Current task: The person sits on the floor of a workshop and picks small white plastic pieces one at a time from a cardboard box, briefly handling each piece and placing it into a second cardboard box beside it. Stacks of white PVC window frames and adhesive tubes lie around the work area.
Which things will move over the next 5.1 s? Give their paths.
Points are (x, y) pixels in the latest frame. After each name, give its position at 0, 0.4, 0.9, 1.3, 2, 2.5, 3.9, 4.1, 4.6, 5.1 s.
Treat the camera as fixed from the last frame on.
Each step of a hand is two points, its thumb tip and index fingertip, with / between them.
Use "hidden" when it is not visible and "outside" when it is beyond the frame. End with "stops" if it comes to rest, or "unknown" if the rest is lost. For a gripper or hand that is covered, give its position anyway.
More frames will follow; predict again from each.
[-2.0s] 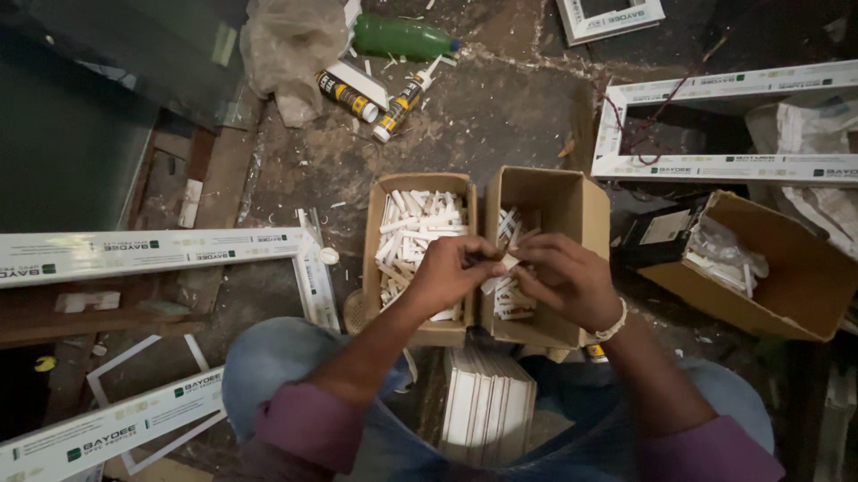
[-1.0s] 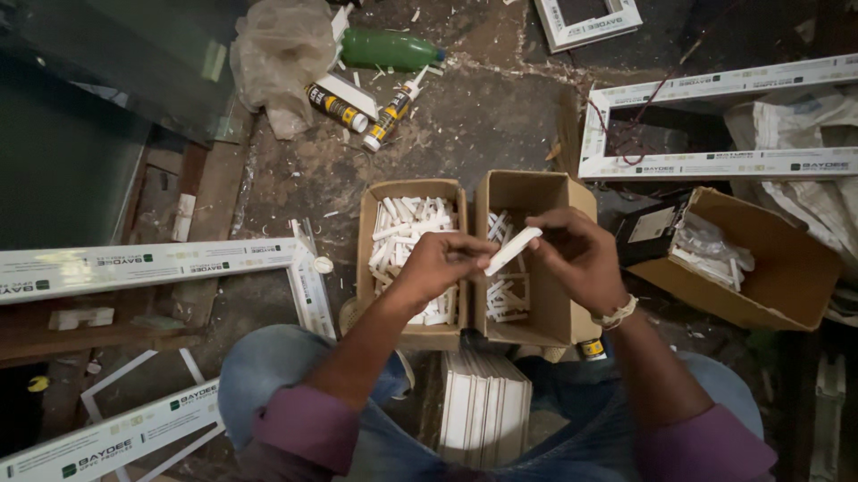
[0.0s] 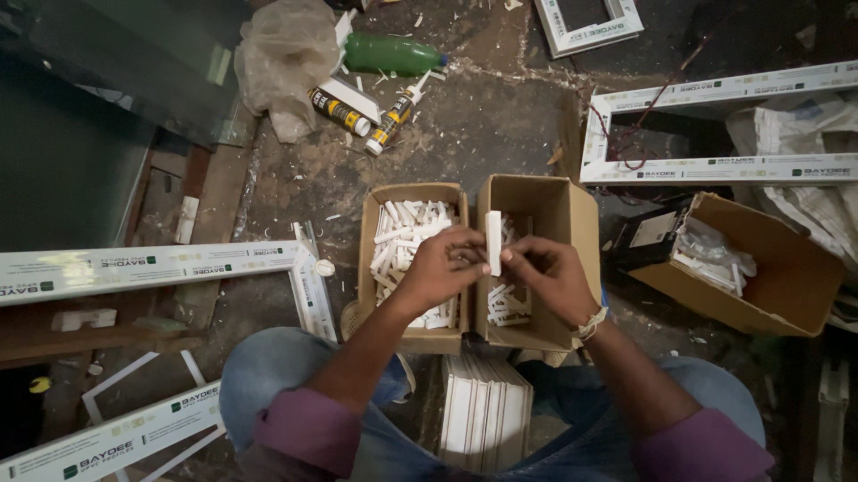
small white plastic strip: (495, 242) (488, 261) (485, 256) (486, 258) (470, 261) (460, 268) (481, 251) (495, 245) (556, 223) (523, 240)
small white plastic strip: hidden hidden hidden hidden hidden hidden hidden hidden (415, 190) (470, 219)
left hand: (489, 269)/(491, 243) (494, 277)/(498, 256) (488, 264)/(489, 246) (486, 267)/(488, 245) (466, 277)/(466, 260) (458, 278)/(467, 263) (473, 260)/(471, 248) (482, 263)/(482, 254) (419, 205)/(410, 198) (461, 231)/(455, 220)
right hand: (508, 258)/(502, 256) (498, 279)/(498, 272) (498, 268)/(498, 262) (498, 276)/(490, 271) (490, 289)/(486, 275) (477, 290)/(477, 281) (483, 280)/(494, 251) (489, 275)/(496, 263) (562, 252)/(572, 240) (545, 256)/(555, 243)

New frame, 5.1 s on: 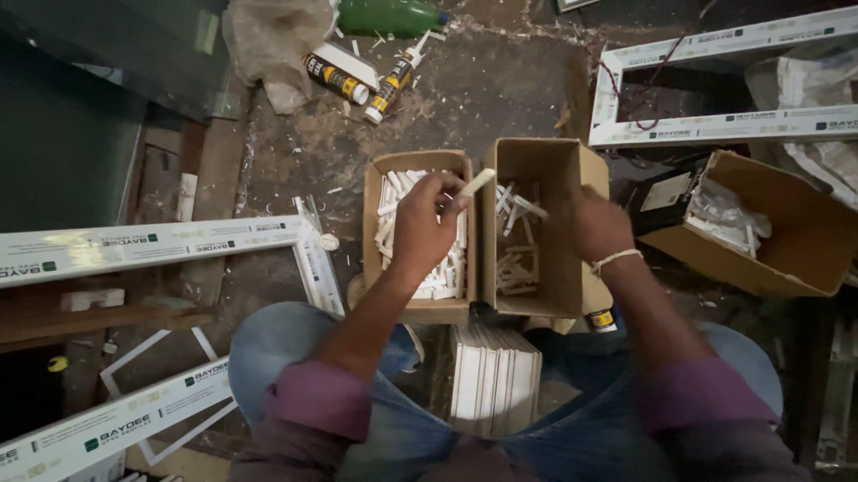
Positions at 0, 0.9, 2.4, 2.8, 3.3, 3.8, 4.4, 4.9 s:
small white plastic strip: hidden hidden (489, 216) (486, 220) (505, 207) (558, 186) hidden hidden
small white plastic strip: hidden hidden hidden hidden hidden (456, 163) (506, 249) hidden
small white plastic strip: hidden hidden (474, 206) (472, 204) (476, 218) (442, 188) (488, 240) (481, 202)
left hand: (465, 197)/(459, 186) (437, 278)/(449, 257) (490, 212)/(484, 182) (488, 219)/(484, 192) (504, 236)/(494, 220) (464, 189)/(458, 179) (497, 250)/(498, 226) (491, 206)/(502, 203)
right hand: (552, 222)/(563, 208) (525, 255)/(523, 237) (504, 222)/(500, 210) (495, 239)/(498, 226) (509, 229)/(518, 225) (557, 211)/(566, 204) (523, 252)/(521, 242) (547, 199)/(557, 193)

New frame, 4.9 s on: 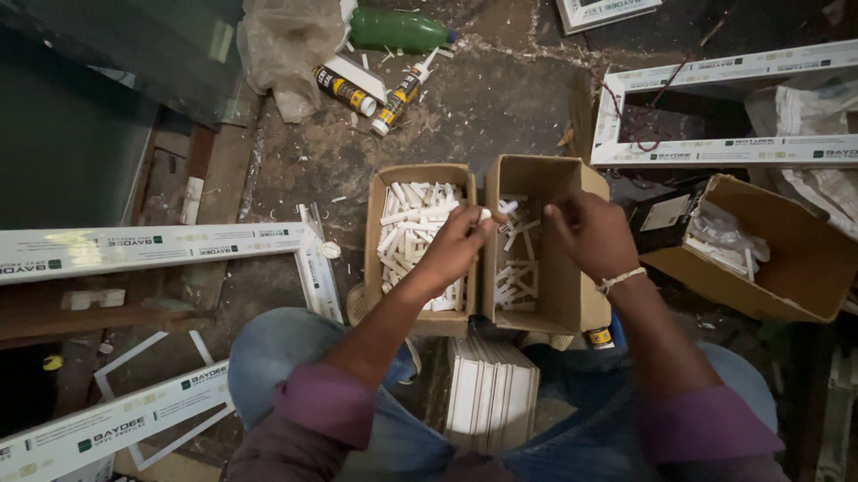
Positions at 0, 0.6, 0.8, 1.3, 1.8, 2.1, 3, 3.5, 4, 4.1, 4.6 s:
small white plastic strip: (484, 216) (494, 255) (496, 253) (494, 256) (500, 235) (505, 238) (506, 269) (507, 248) (494, 245) (495, 238) (554, 209)
left hand: (494, 221)/(504, 218) (502, 254)/(502, 233) (502, 247)/(503, 235) (499, 244)/(499, 233) (496, 238)/(507, 227) (488, 233)/(509, 222) (516, 261)/(526, 234) (495, 232)/(501, 215) (494, 232)/(494, 215) (494, 228)/(493, 214) (443, 235)/(442, 234)
right hand: (548, 215)/(558, 210) (505, 258)/(508, 245) (505, 255)/(503, 236) (505, 254)/(511, 255) (511, 245)/(500, 226) (510, 250)/(494, 239) (513, 247)/(496, 229) (609, 196)/(599, 202) (516, 238)/(513, 229) (504, 252)/(500, 234) (554, 236)/(568, 216)

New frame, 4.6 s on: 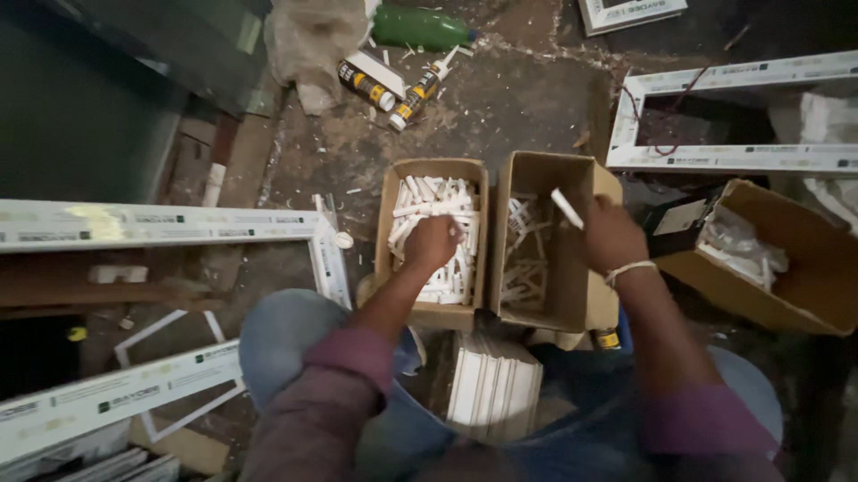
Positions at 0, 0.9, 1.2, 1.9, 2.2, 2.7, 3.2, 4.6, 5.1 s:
small white plastic strip: hidden (488, 227) (505, 246) (523, 242) (522, 242) (514, 253) (530, 266) hidden hidden
left hand: (455, 230)/(454, 229) (488, 218)/(495, 200) (507, 236)/(523, 214) (514, 289)/(535, 178) (515, 296)/(538, 183) (511, 295)/(539, 208) (534, 313)/(549, 216) (507, 283)/(505, 203) (432, 274)/(435, 269)
right hand: (565, 236)/(581, 216) (516, 235)/(515, 216) (517, 248)/(518, 233) (538, 236)/(525, 226) (541, 233)/(518, 220) (529, 239)/(511, 232) (531, 253)/(515, 252) (518, 273)/(517, 244) (557, 212)/(574, 189)

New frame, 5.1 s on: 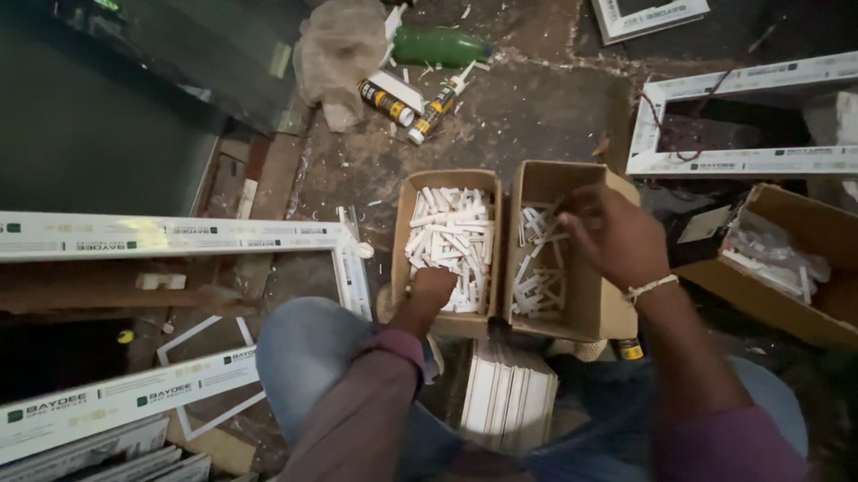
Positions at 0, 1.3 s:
left hand: (450, 284)/(452, 279) (498, 262)/(505, 248)
right hand: (566, 221)/(583, 198) (519, 264)/(509, 277)

